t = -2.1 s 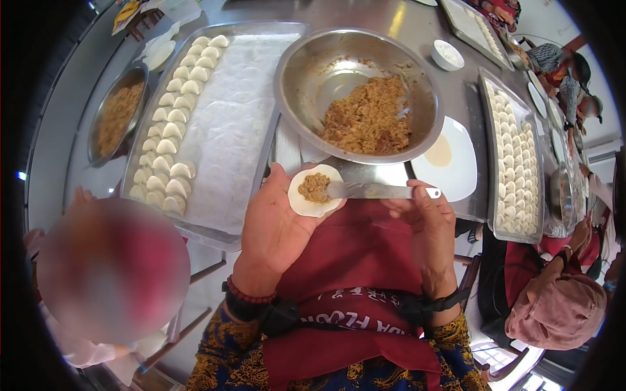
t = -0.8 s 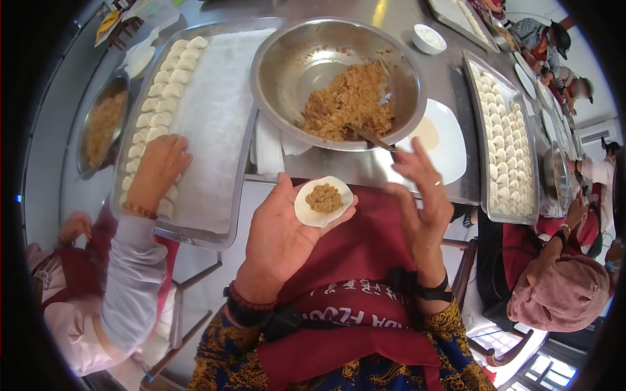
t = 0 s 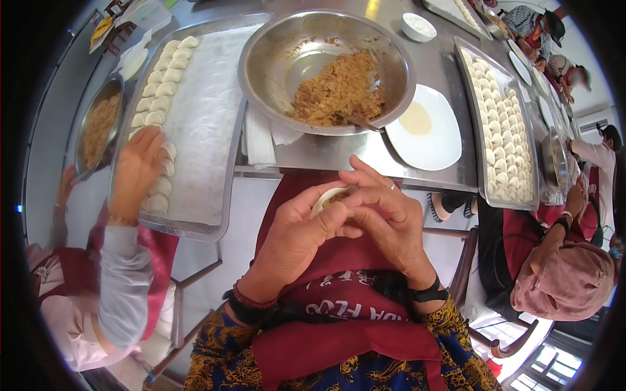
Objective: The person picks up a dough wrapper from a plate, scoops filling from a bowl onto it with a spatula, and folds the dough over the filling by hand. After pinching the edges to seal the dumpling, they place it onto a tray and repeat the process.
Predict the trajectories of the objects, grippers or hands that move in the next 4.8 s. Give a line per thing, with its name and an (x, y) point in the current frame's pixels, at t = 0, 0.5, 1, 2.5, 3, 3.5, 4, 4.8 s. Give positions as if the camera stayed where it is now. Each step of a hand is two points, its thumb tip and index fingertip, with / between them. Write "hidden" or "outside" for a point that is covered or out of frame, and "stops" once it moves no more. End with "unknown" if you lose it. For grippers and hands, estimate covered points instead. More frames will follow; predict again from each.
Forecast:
round dough wrapper with filling (dumpling): (331, 199) (325, 207) (330, 191) (334, 202) (339, 207) (331, 216) (329, 213) (275, 233)
left hand: (334, 195)/(353, 183) (347, 209)/(349, 185) (315, 192)/(330, 172) (340, 207)/(341, 175) (331, 196)/(350, 182) (323, 187)/(350, 191) (310, 183)/(348, 193) (245, 208)/(285, 211)
right hand: (347, 210)/(346, 204) (342, 202)/(337, 188) (347, 198)/(335, 177) (358, 195)/(352, 189) (348, 207)/(346, 197) (344, 213)/(344, 201) (350, 211)/(338, 191) (283, 159)/(287, 137)

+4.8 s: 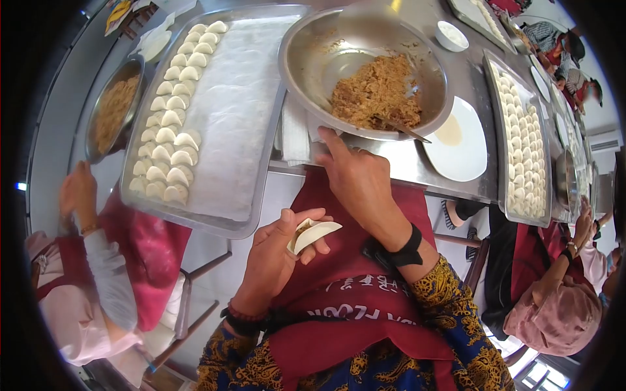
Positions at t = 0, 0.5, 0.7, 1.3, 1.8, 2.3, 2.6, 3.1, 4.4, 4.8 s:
round dough wrapper with filling (dumpling): (311, 235) (311, 229) (312, 227) (353, 225) (369, 220) (374, 219) (374, 223) (378, 211) (380, 209) (374, 209)
left hand: (282, 207)/(322, 212) (281, 202)/(321, 207) (282, 199)/(322, 203) (327, 186)/(366, 192) (350, 180)/(388, 190) (352, 182)/(388, 196) (356, 176)/(390, 196) (343, 175)/(389, 189) (353, 182)/(389, 192) (359, 186)/(386, 192)
right hand: (322, 158)/(328, 135) (327, 140)/(330, 141) (324, 140)/(332, 138) (363, 223)/(355, 194) (387, 217)/(384, 209) (384, 223)/(381, 201) (380, 227)/(376, 207) (385, 214)/(382, 203) (386, 209)/(387, 200) (382, 213)/(380, 206)

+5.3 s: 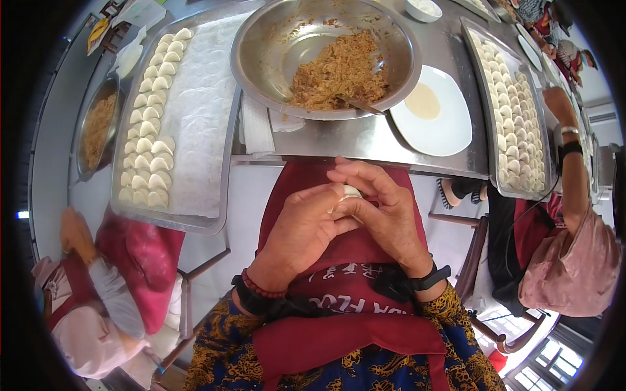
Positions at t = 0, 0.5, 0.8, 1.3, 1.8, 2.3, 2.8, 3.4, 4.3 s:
left hand: (332, 183)/(358, 183) (321, 175)/(351, 176) (326, 173)/(357, 176) (321, 169)/(357, 176) (309, 166)/(358, 171) (306, 166)/(361, 175) (306, 166)/(357, 174) (308, 168)/(355, 177) (318, 179)/(348, 171)
right hand: (343, 201)/(339, 174) (347, 189)/(344, 182) (348, 196)/(343, 190) (346, 197)/(342, 186) (344, 200)/(336, 194) (345, 199)/(339, 194) (341, 203)/(336, 195) (348, 199)/(341, 191) (344, 204)/(339, 174)

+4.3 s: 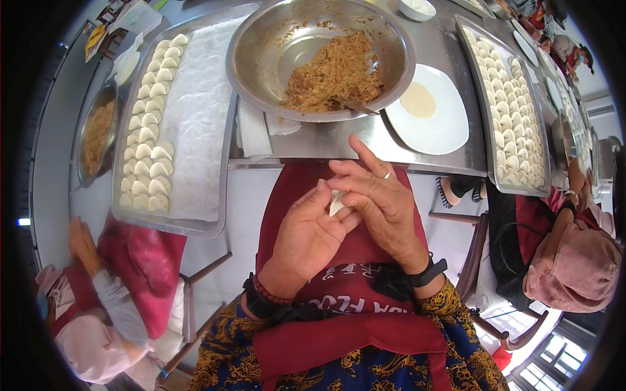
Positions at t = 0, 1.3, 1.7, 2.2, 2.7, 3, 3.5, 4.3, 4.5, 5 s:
left hand: (315, 180)/(344, 172) (306, 182)/(343, 168) (308, 183)/(340, 167) (306, 182)/(338, 167) (312, 182)/(346, 170) (300, 177)/(346, 175) (292, 175)/(345, 177) (307, 182)/(344, 174) (308, 185)/(344, 176) (297, 181)/(332, 167)
right hand: (341, 205)/(335, 175) (343, 210)/(344, 183) (347, 202)/(351, 197) (343, 211)/(359, 197) (345, 210)/(350, 181) (334, 223)/(329, 202) (338, 227)/(330, 187) (342, 218)/(339, 189) (340, 220)/(334, 195) (340, 209)/(340, 183)

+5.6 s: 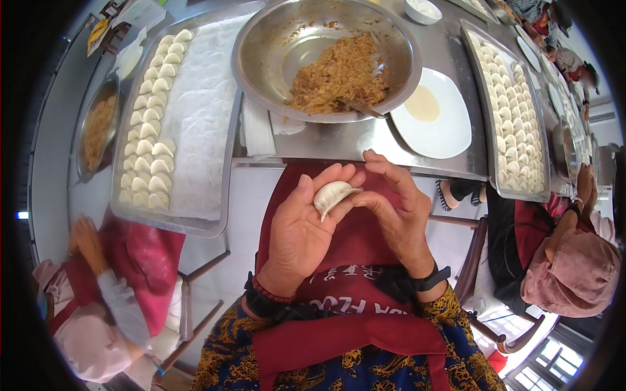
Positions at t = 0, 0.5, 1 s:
round dough wrapper with filling (dumpling): (334, 196) (339, 204) (344, 211)
left hand: (298, 176)/(339, 165) (309, 176)/(359, 188) (310, 165)/(364, 184)
right hand: (357, 196)/(367, 173) (338, 228)/(338, 225) (358, 213)/(347, 198)

